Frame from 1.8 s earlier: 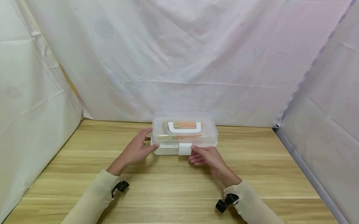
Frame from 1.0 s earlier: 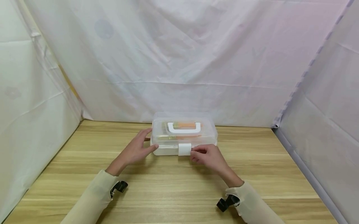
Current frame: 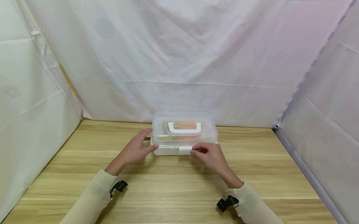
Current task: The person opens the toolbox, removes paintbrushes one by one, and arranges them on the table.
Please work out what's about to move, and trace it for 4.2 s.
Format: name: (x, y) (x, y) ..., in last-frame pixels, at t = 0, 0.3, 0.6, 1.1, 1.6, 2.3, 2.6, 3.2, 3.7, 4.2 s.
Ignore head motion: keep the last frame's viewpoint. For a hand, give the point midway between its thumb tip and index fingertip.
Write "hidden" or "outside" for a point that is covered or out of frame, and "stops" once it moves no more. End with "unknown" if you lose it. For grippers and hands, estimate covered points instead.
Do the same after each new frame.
right hand: (191, 153) (191, 156) (192, 159) (198, 150) (218, 132) (214, 133) (212, 133) (212, 136) (213, 138) (214, 141)

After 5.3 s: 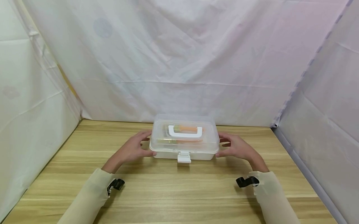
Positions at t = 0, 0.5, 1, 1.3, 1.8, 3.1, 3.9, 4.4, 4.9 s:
left hand: (156, 143) (155, 142) (155, 142) (155, 142) (154, 141) (152, 137) (152, 135) (152, 131) (150, 128)
right hand: (216, 144) (215, 145) (215, 145) (215, 145) (216, 144) (218, 139) (219, 136) (221, 135) (223, 133)

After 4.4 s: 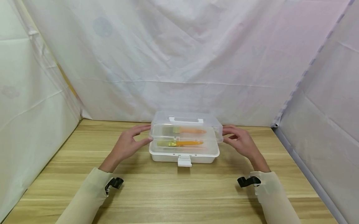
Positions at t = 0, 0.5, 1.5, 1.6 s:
white plastic toolbox with clear lid: (185, 139) (184, 143) (185, 156) (185, 157)

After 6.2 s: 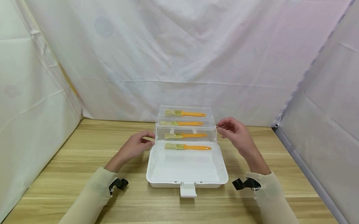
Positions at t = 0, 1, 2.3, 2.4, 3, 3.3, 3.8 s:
orange-handled paintbrush: (188, 147) (188, 147) (188, 148) (188, 148) (192, 149) (194, 147) (200, 141)
right hand: (219, 127) (199, 143) (198, 147) (198, 148) (198, 150) (200, 149) (206, 144)

